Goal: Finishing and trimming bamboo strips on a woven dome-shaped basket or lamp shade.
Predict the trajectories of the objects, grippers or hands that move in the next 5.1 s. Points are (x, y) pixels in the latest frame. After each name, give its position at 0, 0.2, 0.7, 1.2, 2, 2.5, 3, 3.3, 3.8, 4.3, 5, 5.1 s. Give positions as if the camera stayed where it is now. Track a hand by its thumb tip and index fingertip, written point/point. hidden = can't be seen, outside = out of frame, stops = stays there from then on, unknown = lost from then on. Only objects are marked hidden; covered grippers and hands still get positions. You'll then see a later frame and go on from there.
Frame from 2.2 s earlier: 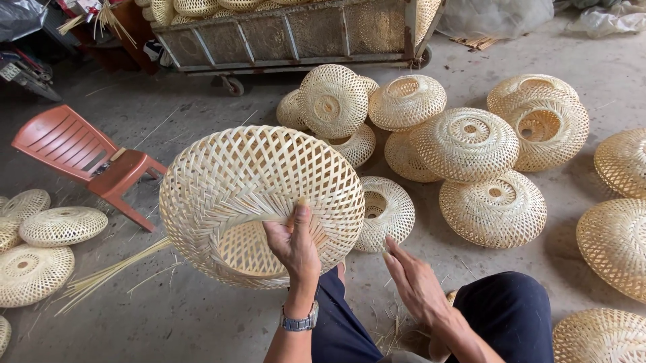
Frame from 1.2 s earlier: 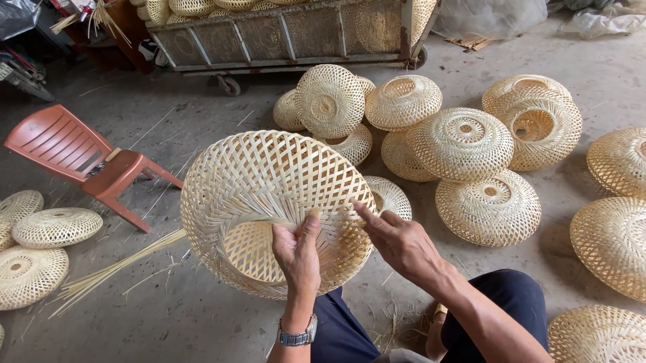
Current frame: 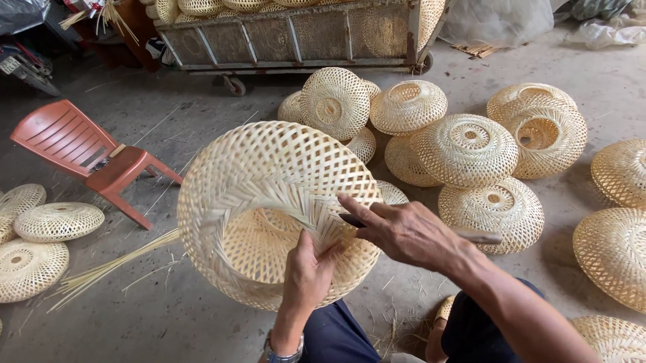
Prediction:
woven bamboo lampshade: (280, 215) (285, 214) (292, 218) (287, 220) (274, 212) (279, 215) (279, 220) (266, 219) (267, 228) stops
long-handled knife: (434, 231) (446, 221) (445, 222) (426, 236) (395, 258) (419, 257) (440, 257) (423, 260) (391, 264) (387, 260) stops
left hand: (342, 243)/(329, 229) (346, 252)/(330, 236) (348, 256)/(333, 236) (339, 250)/(329, 229) (334, 255)/(324, 237) (338, 255)/(328, 239) (341, 251)/(325, 232) stops
right hand: (358, 241)/(344, 192) (363, 236)/(342, 196) (365, 232)/(337, 206) (422, 173)/(419, 143) (361, 244)/(374, 191) (361, 239)/(360, 199) (387, 236)/(368, 204) (363, 233)/(358, 201) (353, 237)/(360, 191) (348, 236)/(359, 190) (352, 227)/(351, 187) (346, 237)/(349, 190)

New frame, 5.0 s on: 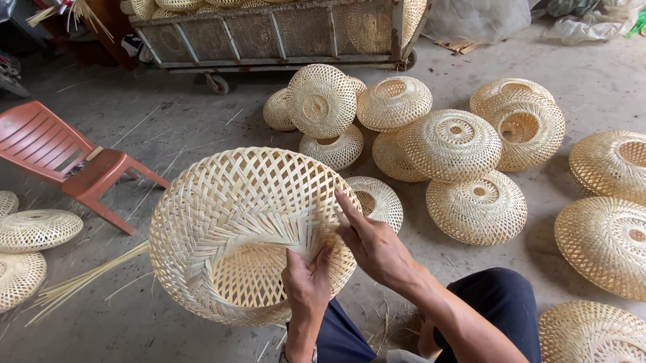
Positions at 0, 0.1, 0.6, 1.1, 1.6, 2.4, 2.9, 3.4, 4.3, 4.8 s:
woven bamboo lampshade: (255, 235) (251, 233) (251, 234) (279, 230) (259, 226) (253, 227) (263, 232) (271, 232) (268, 213) (247, 212)
long-handled knife: (374, 258) (373, 258) (370, 257) hidden hidden (371, 262) (368, 274) (364, 288) (390, 266) (392, 267)
left hand: (328, 249)/(315, 240) (329, 248)/(314, 238) (331, 249)/(314, 236) (333, 252)/(323, 240) (323, 249)/(313, 243) (333, 251)/(319, 244) (333, 253)/(321, 243) (343, 262)/(328, 244) (312, 255)/(301, 234) (316, 254)/(303, 236)
right hand: (341, 226)/(339, 185) (335, 237)/(337, 188) (330, 238)/(327, 195) (334, 242)/(326, 209) (338, 253)/(328, 221) (333, 244)/(337, 191) (332, 248)/(320, 209) (316, 284)/(290, 258) (352, 240)/(364, 190) (351, 238)/(359, 191)

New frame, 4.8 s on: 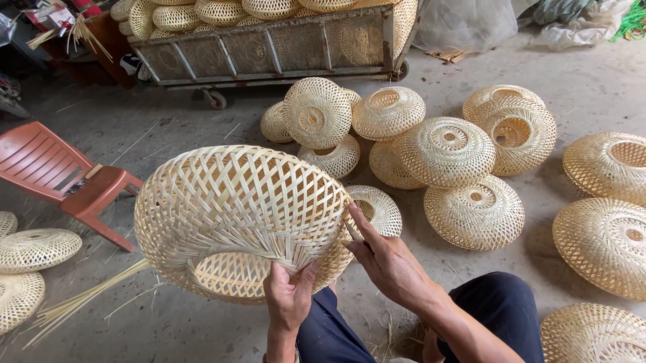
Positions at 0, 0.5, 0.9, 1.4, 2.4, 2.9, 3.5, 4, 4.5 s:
woven bamboo lampshade: (245, 223) (250, 223) (268, 225) (257, 222) (247, 220) (275, 226) (262, 220) (256, 220) (255, 219)
left hand: (315, 263)/(302, 246) (312, 265)/(301, 248) (307, 264)/(294, 240) (305, 268)/(293, 246) (299, 269)/(286, 248) (282, 270)/(270, 246) (285, 271)/(273, 251) stops
right hand: (349, 246)/(356, 199) (351, 241)/(347, 207) (358, 239)/(358, 204) (349, 242)/(357, 197) (352, 240)/(351, 201) (351, 255)/(351, 207) (346, 259)/(346, 213) (347, 250)/(341, 212) (349, 254)/(350, 203)

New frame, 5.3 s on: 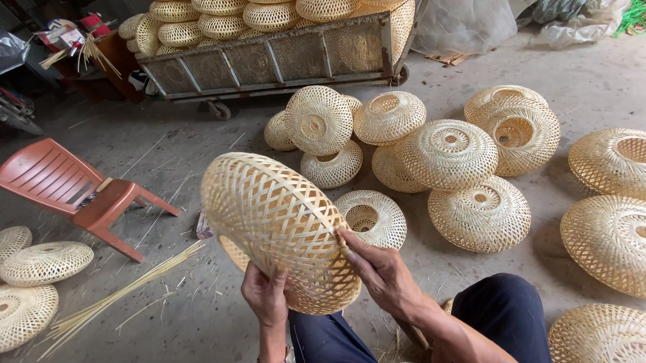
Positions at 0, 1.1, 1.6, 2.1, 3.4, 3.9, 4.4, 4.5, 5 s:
woven bamboo lampshade: (281, 233) (282, 225) (267, 213) (288, 224) (278, 225) (268, 213) (256, 211) (256, 212) (247, 212)
long-handled knife: (390, 307) (393, 282) (390, 279) (393, 298) (419, 290) (412, 286) (396, 279) (391, 274) (386, 270)
left hand: (280, 269)/(276, 263) (262, 264)/(262, 242) (257, 263)/(251, 234) (272, 244)/(266, 231) (254, 240)/(257, 229) (238, 215)/(240, 205) (260, 217)/(254, 214) (261, 219)/(254, 215) (275, 226)/(263, 221)
right hand: (351, 254)/(340, 227) (346, 263)/(346, 218) (341, 261)/(334, 223) (344, 258)/(334, 224) (385, 261)/(387, 247) (374, 261)/(376, 239) (355, 253)/(358, 219) (350, 251)/(354, 217) (343, 245)/(347, 208)

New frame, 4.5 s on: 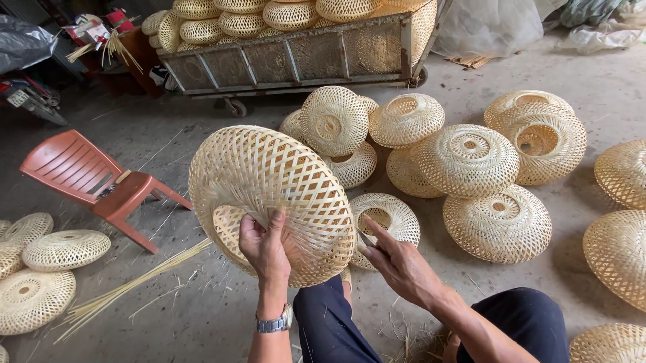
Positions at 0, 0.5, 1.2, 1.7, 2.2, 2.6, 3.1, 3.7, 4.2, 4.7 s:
woven bamboo lampshade: (273, 206) (264, 205) (255, 210) (261, 213) (274, 215) (282, 218) (295, 222) (295, 230) (300, 236) (301, 244)
long-handled knife: (405, 276) (400, 271) (399, 265) (417, 285) (411, 263) (409, 225) (410, 219) (418, 230) (404, 208) (403, 243)
left hand: (277, 213)/(271, 209) (291, 221)/(279, 215) (307, 233)/(297, 228) (318, 246)/(307, 235) (339, 258)/(324, 253) (351, 270)/(336, 262) (356, 280)/(342, 276) (353, 289)/(339, 286) (353, 303)/(341, 293) (286, 260)/(295, 243)
right hand: (364, 250)/(369, 216) (358, 244)/(363, 207) (361, 238)/(365, 202) (376, 227)/(375, 208) (377, 228)/(372, 203) (342, 225)/(339, 175) (348, 211)/(328, 183) (351, 231)/(333, 198) (367, 219)/(374, 162) (360, 256)/(371, 185)

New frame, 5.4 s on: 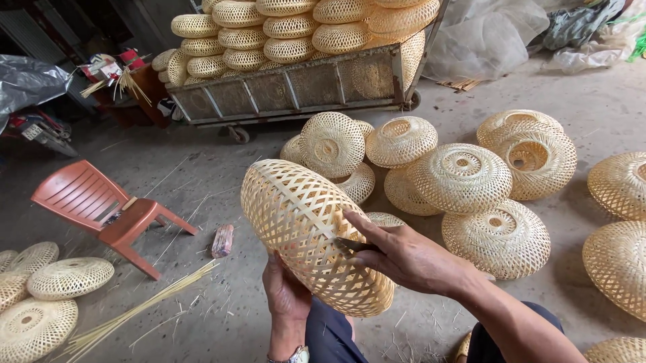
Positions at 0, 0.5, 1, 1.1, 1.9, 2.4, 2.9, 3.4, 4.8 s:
woven bamboo lampshade: (316, 237) (314, 241) (312, 239) (309, 241) (337, 233) (339, 234) (328, 255) (283, 246) (280, 247)
long-handled knife: (409, 260) (410, 262) (427, 252) (442, 283) (437, 306) (439, 314) (440, 319) (396, 333) (385, 324)
left hand: (271, 253)/(289, 233) (273, 256)/(289, 238) (247, 259)/(278, 236) (241, 261)/(273, 234) (240, 283)/(266, 260) (255, 286)/(274, 262) (193, 258)/(259, 219) (273, 177)/(302, 163) (286, 244)/(300, 224)
right hand: (355, 260)/(346, 205) (351, 260)/(331, 225) (390, 224)/(380, 200) (408, 219)/(399, 215) (433, 249)/(423, 259) (434, 250)/(422, 263) (429, 253)/(418, 268) (353, 303)/(350, 260) (333, 297)/(326, 248)

